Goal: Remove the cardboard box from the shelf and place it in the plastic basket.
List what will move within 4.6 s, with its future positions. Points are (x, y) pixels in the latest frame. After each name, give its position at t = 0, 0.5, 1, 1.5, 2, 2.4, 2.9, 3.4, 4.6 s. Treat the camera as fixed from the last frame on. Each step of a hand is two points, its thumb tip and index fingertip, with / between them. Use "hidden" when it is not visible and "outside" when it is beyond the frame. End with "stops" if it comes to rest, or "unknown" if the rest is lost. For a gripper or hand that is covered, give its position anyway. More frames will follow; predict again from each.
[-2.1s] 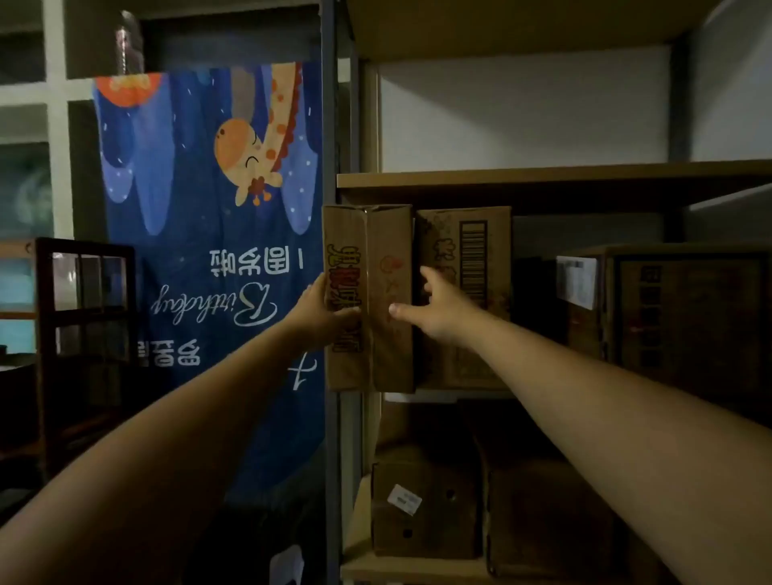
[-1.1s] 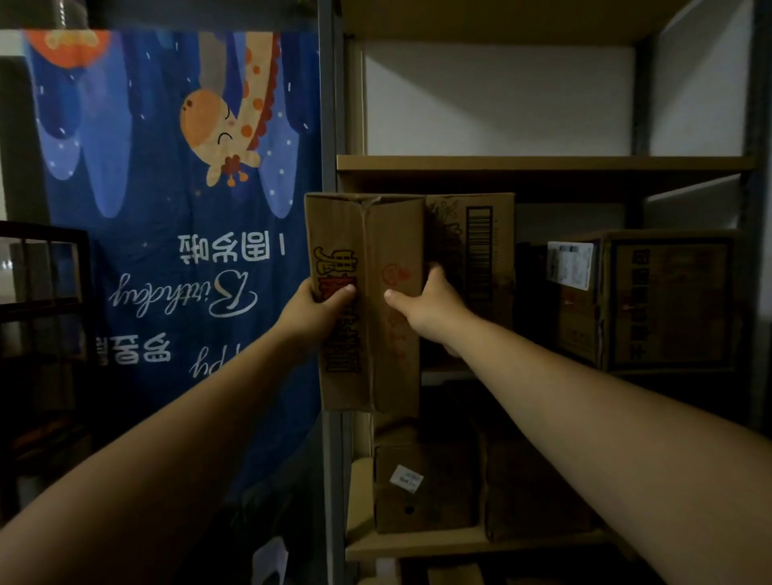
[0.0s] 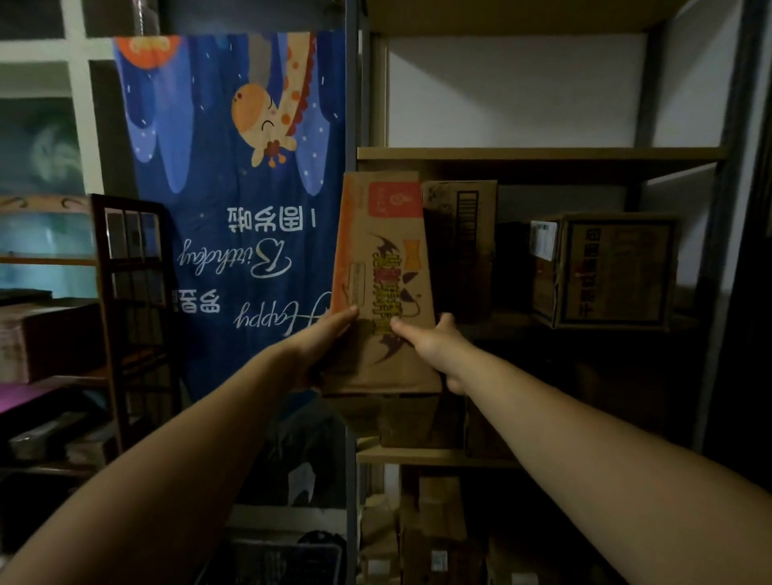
flat cardboard noodle box with yellow and red lettering: (384, 287) (358, 294) (407, 240) (473, 226) (441, 242) (420, 249) (408, 269) (400, 276) (438, 310)
left hand: (364, 308)/(364, 324) (337, 365)/(327, 329) (325, 299)/(337, 297) (383, 296)/(385, 282) (350, 292)/(358, 287) (327, 293)/(352, 306) (317, 317)/(301, 320) (327, 328)/(273, 332) (294, 364)/(247, 273)
right hand: (394, 317)/(442, 311) (360, 368)/(423, 318) (423, 320)/(492, 274) (575, 296)/(580, 268) (524, 285)/(527, 277) (498, 309)/(500, 280) (517, 318)/(514, 266) (474, 294)/(511, 246) (582, 352)/(664, 274)

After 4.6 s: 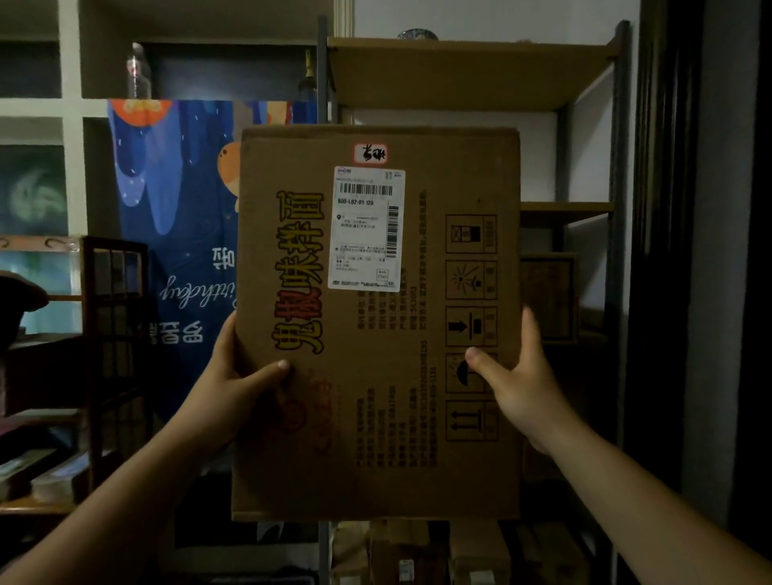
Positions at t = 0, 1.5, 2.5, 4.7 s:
flat cardboard noodle box with yellow and red lettering: (378, 323) (193, 451) (144, 441) (222, 584)
left hand: (283, 361)/(253, 301) (93, 490)/(97, 494) (50, 452)/(64, 442) outside
right hand: (467, 347)/(518, 298) (252, 427)/(290, 410) (225, 401)/(263, 390) outside/(287, 583)

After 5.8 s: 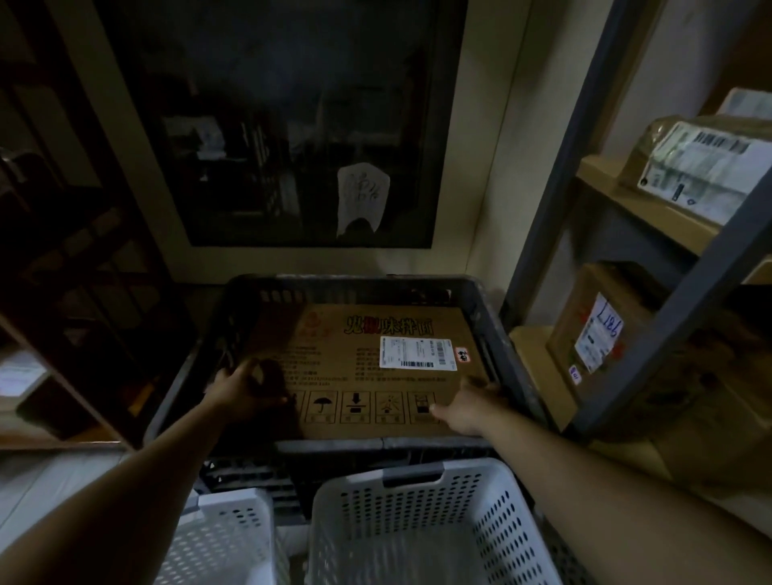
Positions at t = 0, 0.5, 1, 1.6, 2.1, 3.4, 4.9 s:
right hand: (428, 404)/(466, 378) (422, 435)/(451, 393) (408, 435)/(414, 377) (459, 247)/(483, 216) unknown

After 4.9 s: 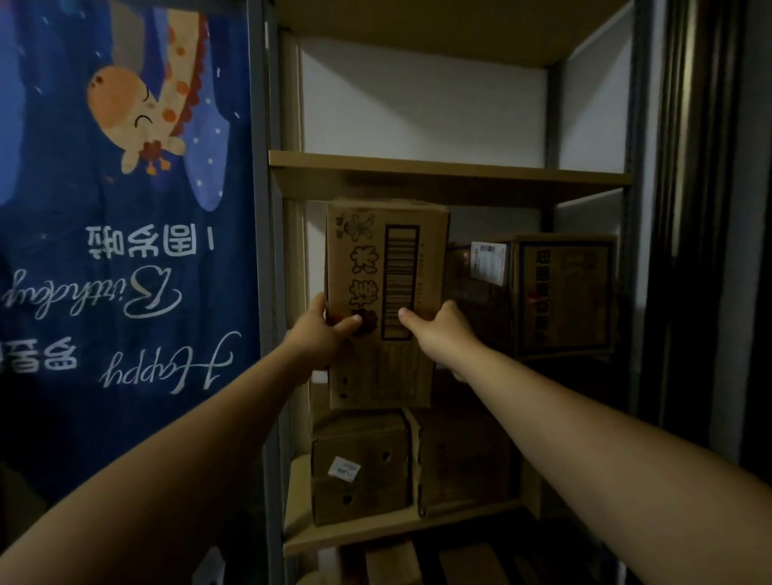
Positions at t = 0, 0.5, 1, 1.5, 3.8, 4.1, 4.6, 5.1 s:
cardboard ice pop box with barcode and purple lettering: (384, 304) (387, 309) (383, 312) (396, 380) (408, 348) (403, 343) (384, 339) (380, 338)
left hand: (359, 317)/(344, 297) (367, 234)/(379, 261) (415, 313)/(396, 327) (408, 334)/(397, 345) (376, 326)/(388, 336) (372, 315)/(347, 341) (351, 329)/(300, 367) (349, 341)/(320, 321)
right hand: (399, 306)/(440, 299) (419, 336)/(448, 318) (449, 340)/(456, 318) (459, 337)/(489, 297) (535, 335)/(523, 301) (589, 327)/(523, 281) (527, 298)/(523, 268) (545, 305)/(548, 272)

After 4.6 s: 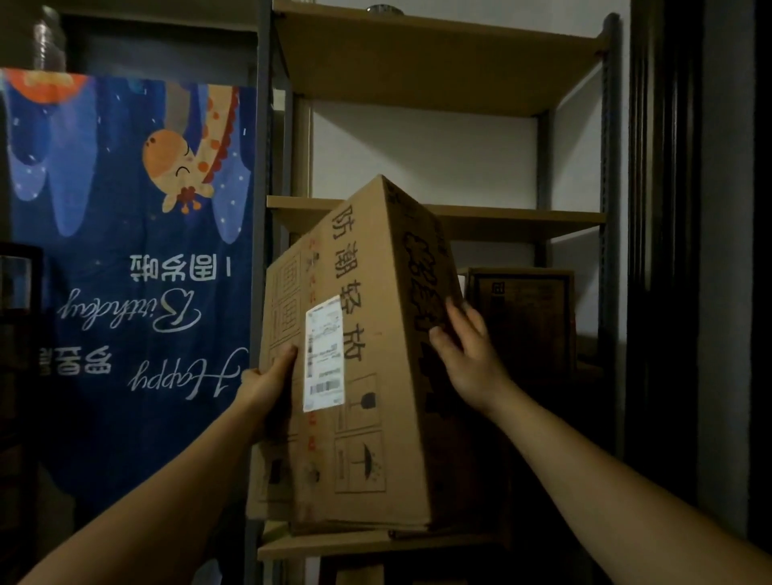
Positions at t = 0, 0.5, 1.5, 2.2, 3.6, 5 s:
cardboard ice pop box with barcode and purple lettering: (364, 359) (360, 359) (344, 341) (9, 447) outside outside
left hand: (300, 341)/(266, 374) (296, 351)/(278, 334) (233, 360)/(197, 294) outside outside outside
right hand: (422, 318)/(440, 295) (458, 327)/(471, 299) (432, 344)/(490, 267) (120, 464)/(204, 381) outside outside

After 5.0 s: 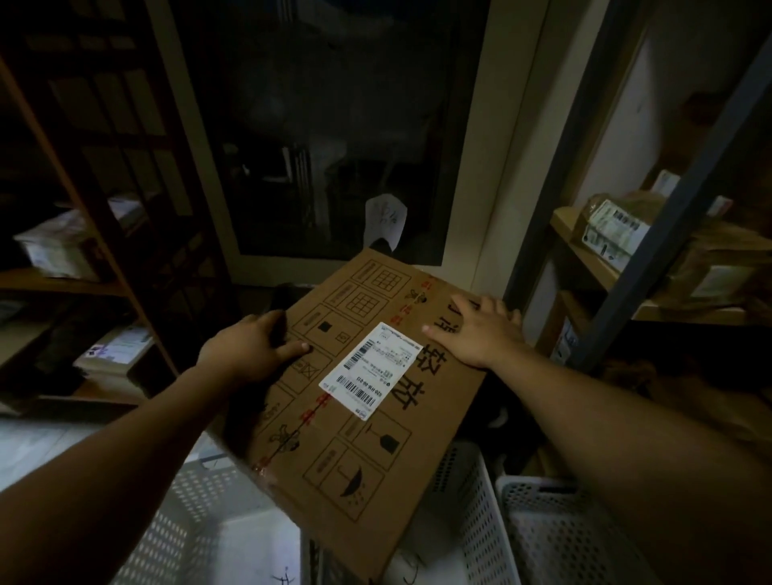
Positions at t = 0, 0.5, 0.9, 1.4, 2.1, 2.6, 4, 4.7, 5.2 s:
cardboard ice pop box with barcode and purple lettering: (356, 392) (367, 371) (366, 353) (366, 321) (366, 316) (366, 316) (366, 316) hidden hidden
left hand: (311, 342)/(279, 307) (277, 333)/(217, 302) (292, 337)/(261, 316) (293, 325)/(274, 295) (297, 351)/(286, 326) (297, 290)/(275, 260) unknown
right hand: (422, 325)/(453, 292) (439, 317)/(482, 305) (439, 322)/(480, 305) (431, 330)/(469, 309) (420, 357)/(429, 336) (437, 263)/(453, 270) unknown

